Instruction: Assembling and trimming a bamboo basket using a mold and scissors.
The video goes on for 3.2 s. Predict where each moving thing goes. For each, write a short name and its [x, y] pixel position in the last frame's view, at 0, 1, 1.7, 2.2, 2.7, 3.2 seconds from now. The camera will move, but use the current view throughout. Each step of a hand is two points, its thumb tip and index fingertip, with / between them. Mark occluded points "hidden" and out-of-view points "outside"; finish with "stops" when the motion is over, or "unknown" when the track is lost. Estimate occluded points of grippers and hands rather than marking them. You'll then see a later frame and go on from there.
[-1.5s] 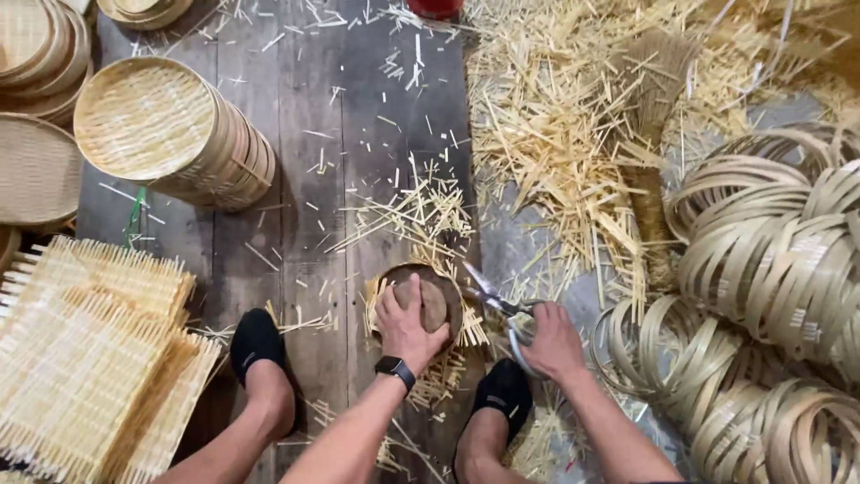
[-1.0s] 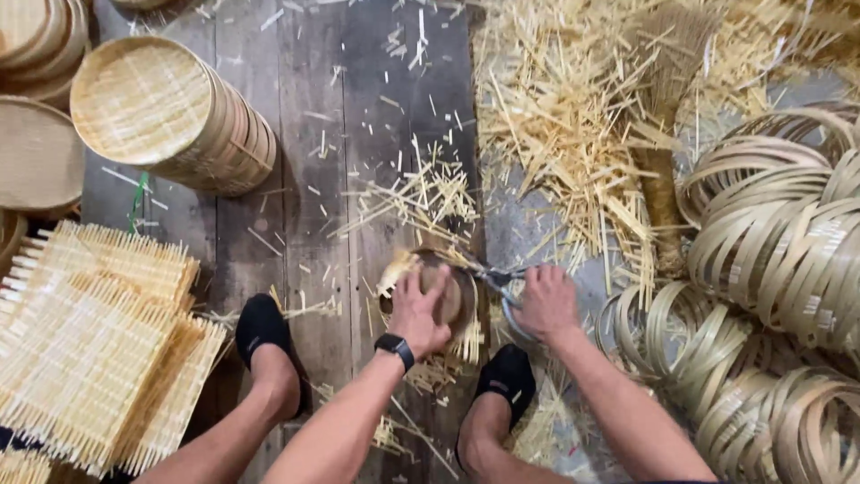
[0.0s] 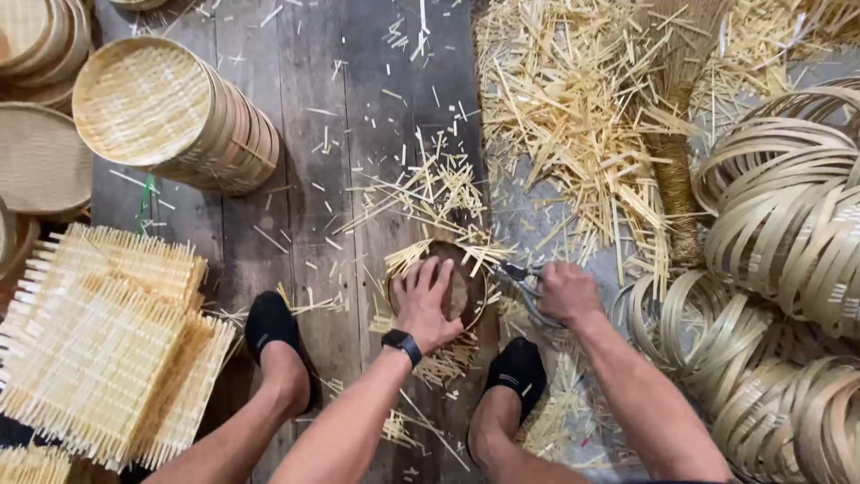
metal scissors: [521, 282] [512, 278] [516, 278] [505, 266] [499, 270] [498, 269]
left hand: [458, 317]/[446, 258] [460, 312]/[428, 250] [461, 310]/[439, 247] [456, 319]/[463, 259] [453, 326]/[459, 260] [449, 329]/[471, 276]
right hand: [538, 283]/[547, 276] [513, 280]/[539, 260] [523, 282]/[538, 265] [513, 280]/[537, 263] stops

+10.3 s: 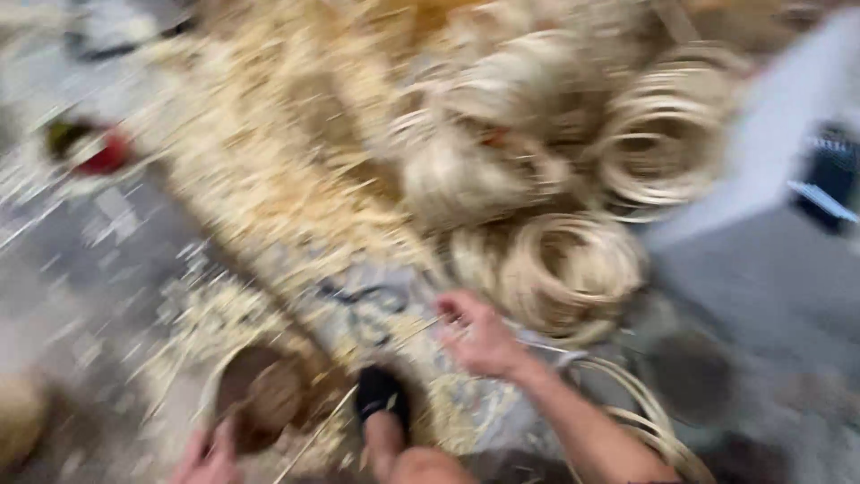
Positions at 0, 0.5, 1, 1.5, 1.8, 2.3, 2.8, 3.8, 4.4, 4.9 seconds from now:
round wooden mold: [266, 395] [277, 405] [299, 396] [283, 440] [251, 452] [251, 452] [251, 452] [251, 452] hidden hidden
round woven bamboo basket: hidden [272, 384] [163, 461] [204, 454] [226, 434] [83, 429] outside outside stops
square woven bamboo mat: hidden hidden outside outside outside outside outside outside outside [255, 441]
right hand: [447, 335]/[442, 304] [272, 437]/[307, 385] [337, 392]/[331, 377] [330, 400]/[332, 394] [319, 417]/[316, 402] [336, 418]/[331, 411] [359, 400]/[356, 394] [349, 400]/[347, 389] [321, 358]/[312, 374] [320, 398]/[322, 385]

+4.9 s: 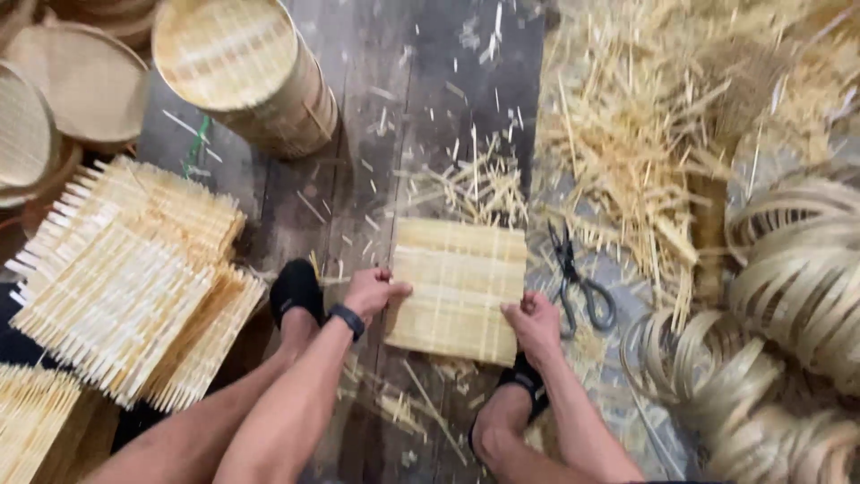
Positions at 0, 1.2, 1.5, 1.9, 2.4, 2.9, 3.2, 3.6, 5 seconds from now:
square woven bamboo mat: [457, 290] [485, 283] stops
bamboo rim hoop: hidden outside outside outside [654, 351] [543, 262] [537, 292] [530, 277] [507, 365]
left hand: [409, 287]/[402, 282] [407, 259]/[374, 223] [432, 265]/[404, 225] [431, 269]/[406, 229] [563, 262]/[577, 251] [455, 209]/[466, 240] [488, 220]/[496, 252] [466, 211]/[494, 233] [467, 213]/[491, 274]
right hand: [505, 307]/[510, 299] outside outside outside [768, 401]/[756, 405] [686, 217]/[623, 237] [614, 235]/[593, 262] [618, 225]/[625, 268] [493, 274]/[484, 261]

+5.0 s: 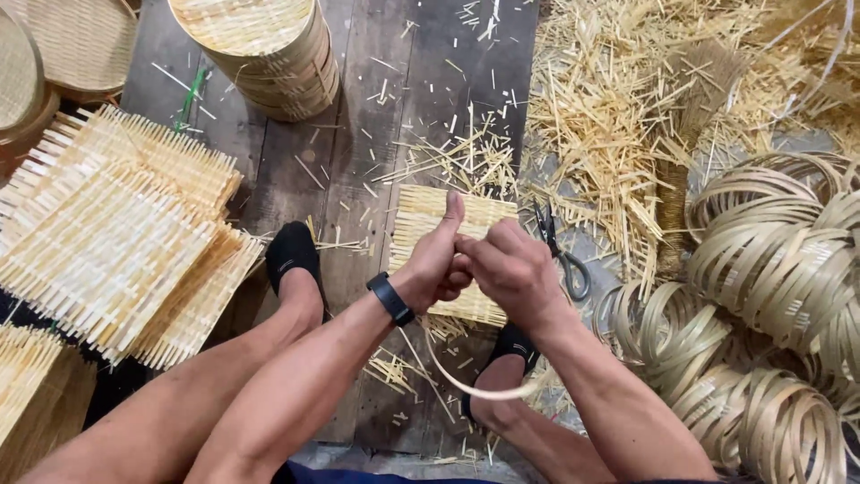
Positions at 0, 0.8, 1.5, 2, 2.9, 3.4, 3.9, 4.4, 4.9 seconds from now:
square woven bamboo mat: [449, 253] [449, 253] [449, 253] [449, 253] [466, 238] [469, 241] [475, 237] [456, 238] [514, 255]
bamboo rim hoop: [484, 336] [464, 266] [442, 261] [437, 270] [456, 257] [452, 261] [453, 260] [445, 253] hidden
left hand: [450, 194]/[470, 252] [427, 198]/[415, 221] [395, 250]/[393, 246] [392, 253]/[390, 247] [456, 220]/[462, 210] [455, 218]/[459, 211] [457, 216]/[458, 219] [451, 205]/[443, 211] [458, 263]/[465, 247]
right hand: [474, 251]/[467, 238] [548, 229]/[538, 263] [487, 267]/[494, 262] [485, 265]/[492, 262] [416, 309]/[437, 255] [413, 306]/[424, 258] [429, 292]/[430, 257] [467, 222]/[466, 229] [634, 293]/[635, 307]

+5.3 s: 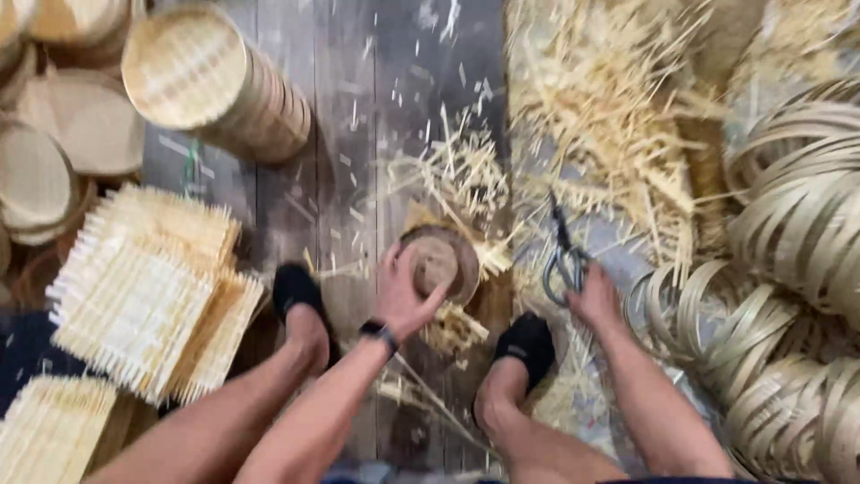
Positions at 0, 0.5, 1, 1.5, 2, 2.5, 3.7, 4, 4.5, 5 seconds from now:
metal scissors: [564, 253] [543, 315] [535, 261] [546, 279] [523, 265] [528, 267] [524, 264] [519, 253] [516, 253] [523, 258]
round wooden mold: [438, 265] [444, 289] [453, 261] [459, 257] [464, 268] [460, 262] [453, 266] [451, 261] [456, 264] [453, 270]
square woven bamboo mat: [446, 285] [446, 301] [453, 271] [456, 266] [454, 264] [453, 256] [454, 264] [451, 258] [456, 264] [453, 270]
left hand: [440, 294]/[410, 254] [464, 297]/[468, 242] [472, 295]/[456, 236] [476, 289]/[465, 232] [478, 289]/[463, 232] [472, 294]/[467, 234] [449, 309]/[475, 253] [471, 293]/[459, 231] [470, 294]/[472, 238] [457, 302]/[484, 260]
right hand: [566, 297]/[590, 272] [549, 322]/[568, 301] [549, 285]/[565, 270] [551, 304]/[578, 285] [532, 274]/[559, 260] [543, 269]/[556, 256] [535, 263]/[552, 251] [528, 265]/[552, 242] [529, 264]/[551, 247] [541, 267]/[556, 254]

